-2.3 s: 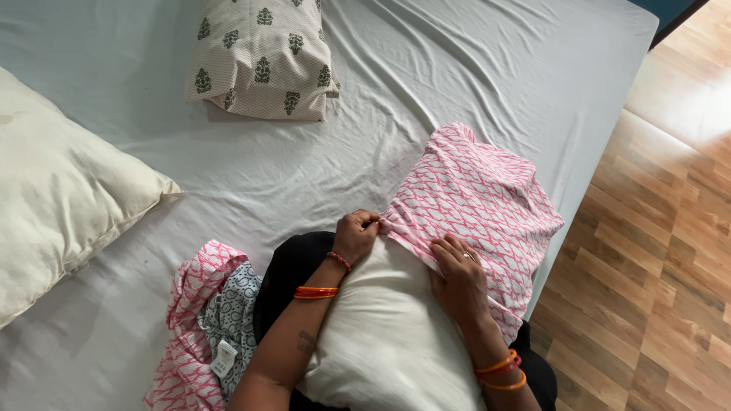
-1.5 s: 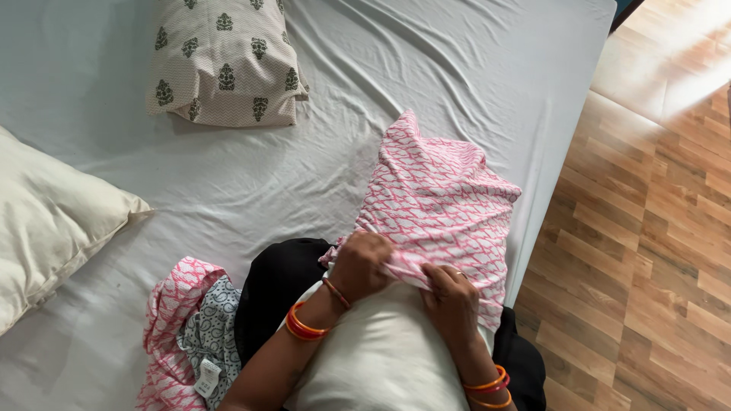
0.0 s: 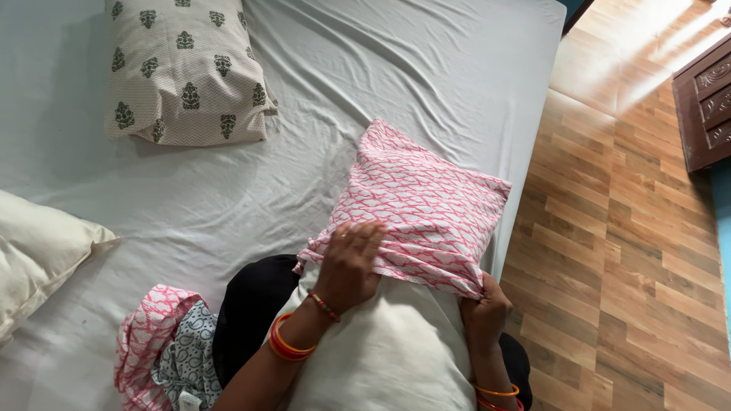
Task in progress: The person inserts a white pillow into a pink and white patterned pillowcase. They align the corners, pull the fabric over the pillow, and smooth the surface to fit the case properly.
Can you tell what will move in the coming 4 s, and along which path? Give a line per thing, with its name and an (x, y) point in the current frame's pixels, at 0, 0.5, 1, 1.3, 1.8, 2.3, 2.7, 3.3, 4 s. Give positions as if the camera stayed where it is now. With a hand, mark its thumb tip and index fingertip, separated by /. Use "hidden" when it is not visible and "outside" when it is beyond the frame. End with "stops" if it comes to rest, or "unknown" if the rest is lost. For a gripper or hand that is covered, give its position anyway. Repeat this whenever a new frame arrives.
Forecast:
white pillow: (386, 348) (385, 362) (371, 347) (370, 350) (382, 355) (373, 368) (377, 362) (390, 364) (383, 327)
pink and white patterned pillowcase: (417, 211) (416, 223) (413, 217) (417, 221) (426, 222) (416, 231) (418, 227) (420, 235) (410, 181)
left hand: (370, 261)/(380, 227) (365, 281)/(375, 274) (321, 241)/(318, 231) (332, 248)/(326, 251) (364, 266)/(366, 236) (370, 297)/(373, 294) (352, 274)/(362, 254) (330, 277)/(329, 270) (353, 230)/(336, 198)
right hand: (467, 280)/(474, 271) (467, 329)/(472, 310) (462, 291)/(471, 271) (462, 309)/(468, 290) (463, 317)/(469, 283) (424, 318)/(417, 306) (435, 312)/(438, 287) (479, 339)/(483, 325) (468, 277)/(467, 270)

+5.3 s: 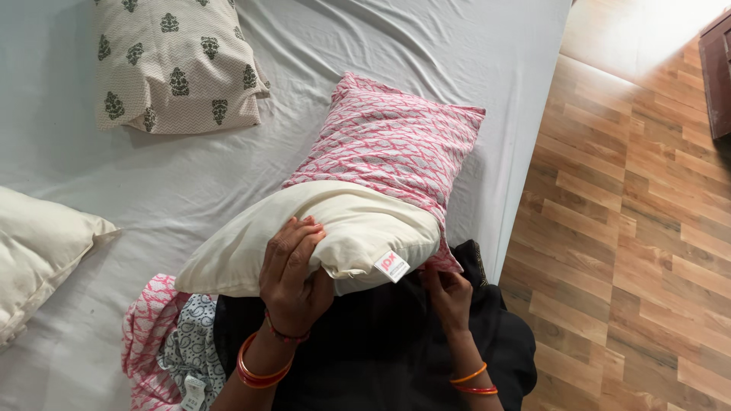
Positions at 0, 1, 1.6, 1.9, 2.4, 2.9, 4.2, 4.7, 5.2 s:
white pillow: (337, 228) (319, 244) (333, 275) (347, 285) (407, 316) (420, 343) (399, 301) (396, 303) (402, 325)
pink and white patterned pillowcase: (391, 146) (387, 151) (393, 156) (390, 160) (405, 160) (422, 150) (400, 170) (404, 172) (402, 187)
left hand: (316, 251)/(320, 229) (405, 279)/(415, 257) (430, 346)/(431, 333) (318, 220)/(293, 200) (396, 282)/(397, 250) (446, 298)/(449, 271) (358, 251)/(348, 253) (337, 238)/(324, 215) (341, 302)/(340, 295)
right hand: (427, 268)/(427, 267) (424, 327)/(416, 335) (375, 244)/(392, 200) (386, 246)/(386, 226) (428, 244)/(457, 214) (413, 235)/(389, 197) (453, 258)/(455, 245) (471, 280)/(471, 272) (463, 279)/(468, 273)

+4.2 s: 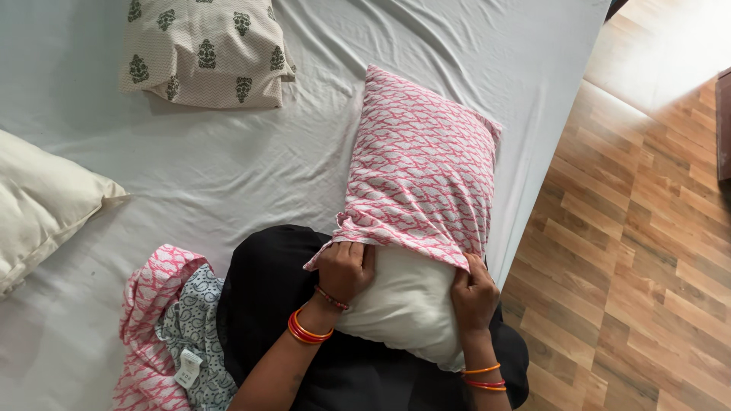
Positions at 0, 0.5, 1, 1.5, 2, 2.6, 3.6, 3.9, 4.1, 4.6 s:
white pillow: (405, 299) (403, 301) (405, 323) (385, 309) (393, 260) (347, 260) (320, 271) (344, 284) (344, 277) (386, 255)
pink and white patterned pillowcase: (423, 169) (427, 171) (422, 187) (423, 189) (408, 160) (402, 166) (400, 178) (402, 173) (405, 175) (405, 160)
left hand: (371, 244)/(361, 245) (353, 229)/(344, 205) (348, 293)/(349, 286) (421, 383)/(444, 348) (363, 256)/(365, 225) (398, 311)/(422, 295) (382, 307)/(384, 297) (324, 273)/(300, 245) (340, 270)/(325, 245) (320, 238)/(286, 206)
right hand: (464, 263)/(467, 251) (478, 288)/(479, 279) (469, 285)/(475, 281) (485, 289)/(492, 285) (479, 284)/(480, 271) (456, 289)/(463, 273) (374, 263)/(387, 227) (364, 280)/(384, 230) (340, 328)/(359, 257) (415, 262)/(424, 235)

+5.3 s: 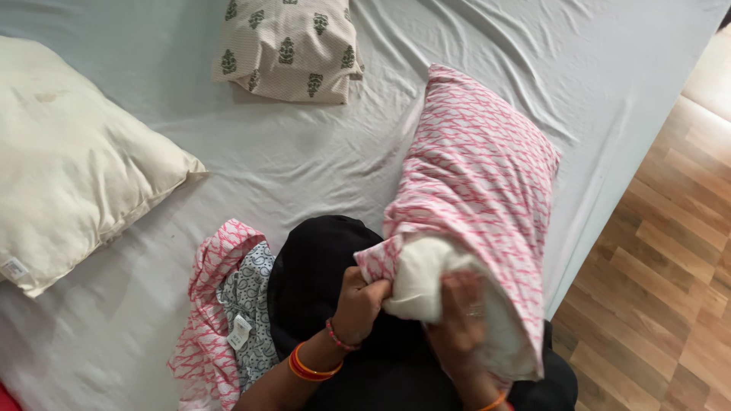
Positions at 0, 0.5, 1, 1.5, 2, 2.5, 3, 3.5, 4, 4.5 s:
white pillow: (434, 274) (391, 268) (422, 257) (418, 257) (409, 259) (455, 317) (461, 322) (439, 272) (391, 272) (385, 253)
pink and white patterned pillowcase: (480, 183) (478, 187) (476, 184) (474, 186) (472, 188) (471, 198) (468, 197) (467, 200) (442, 201) (443, 199)
left hand: (385, 285)/(395, 291) (315, 244)/(319, 244) (369, 259)/(376, 242) (363, 258)/(363, 240) (358, 274)/(360, 263) (367, 307)/(354, 292) (392, 275)/(361, 282) (387, 188)/(354, 202) (326, 191)/(308, 200) (423, 337)/(453, 324)
right hand: (443, 299)/(449, 277) (395, 296)/(406, 260) (440, 264)/(442, 233) (436, 264)/(439, 234) (428, 267)/(426, 236) (384, 296)/(378, 269) (379, 288)/(375, 275) (415, 304)/(412, 289) (393, 341)/(401, 342) (410, 361)/(416, 349)

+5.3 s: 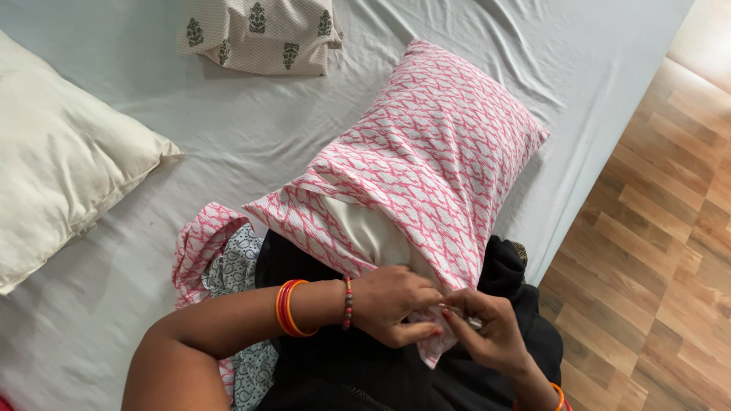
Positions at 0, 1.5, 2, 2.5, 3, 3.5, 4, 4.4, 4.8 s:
white pillow: (375, 234) (412, 258) (388, 282) (398, 289) (363, 289) (330, 288) hidden hidden hidden
pink and white patterned pillowcase: (425, 177) (423, 201) (427, 211) (423, 208) (412, 218) stops
left hand: (429, 335)/(429, 311) (308, 220)/(299, 219) (311, 239)/(318, 228) (363, 266)/(374, 246) (342, 308)/(335, 301) (397, 359)/(410, 339) (385, 309)/(352, 305) (372, 329)/(374, 285) (370, 293)/(378, 276)
right hand: (446, 315)/(443, 308) (507, 331)/(511, 322) (482, 354)/(484, 346) (478, 361)/(483, 348) (461, 359)/(471, 349) (452, 376)/(450, 369) (460, 363)/(463, 363) (466, 354)/(484, 374) (462, 380)/(467, 369)

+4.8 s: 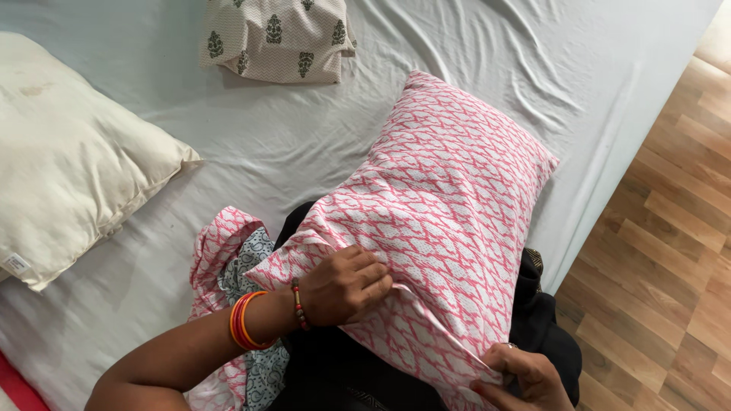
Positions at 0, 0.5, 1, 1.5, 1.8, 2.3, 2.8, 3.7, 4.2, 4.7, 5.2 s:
white pillow: hidden hidden hidden hidden hidden (398, 293) hidden hidden hidden hidden (453, 315)
left hand: (382, 297)/(390, 281) (390, 251)/(379, 244) (401, 291)/(410, 274) (467, 376)/(491, 366) (461, 367)/(475, 356) (449, 402)/(465, 387) (432, 355)/(442, 341) (399, 360)/(418, 343) (411, 340)/(429, 312) (400, 345)/(415, 330) (414, 357)/(436, 336)
right hand: (473, 388)/(479, 377) (462, 364)/(485, 357) (484, 360)/(485, 339) (531, 356)/(536, 342) (518, 365)/(519, 341) (473, 365)/(468, 347) (478, 360)/(479, 355) (519, 350)/(527, 349) (453, 346)/(454, 336) (441, 317)/(453, 309) (483, 305)/(495, 313)

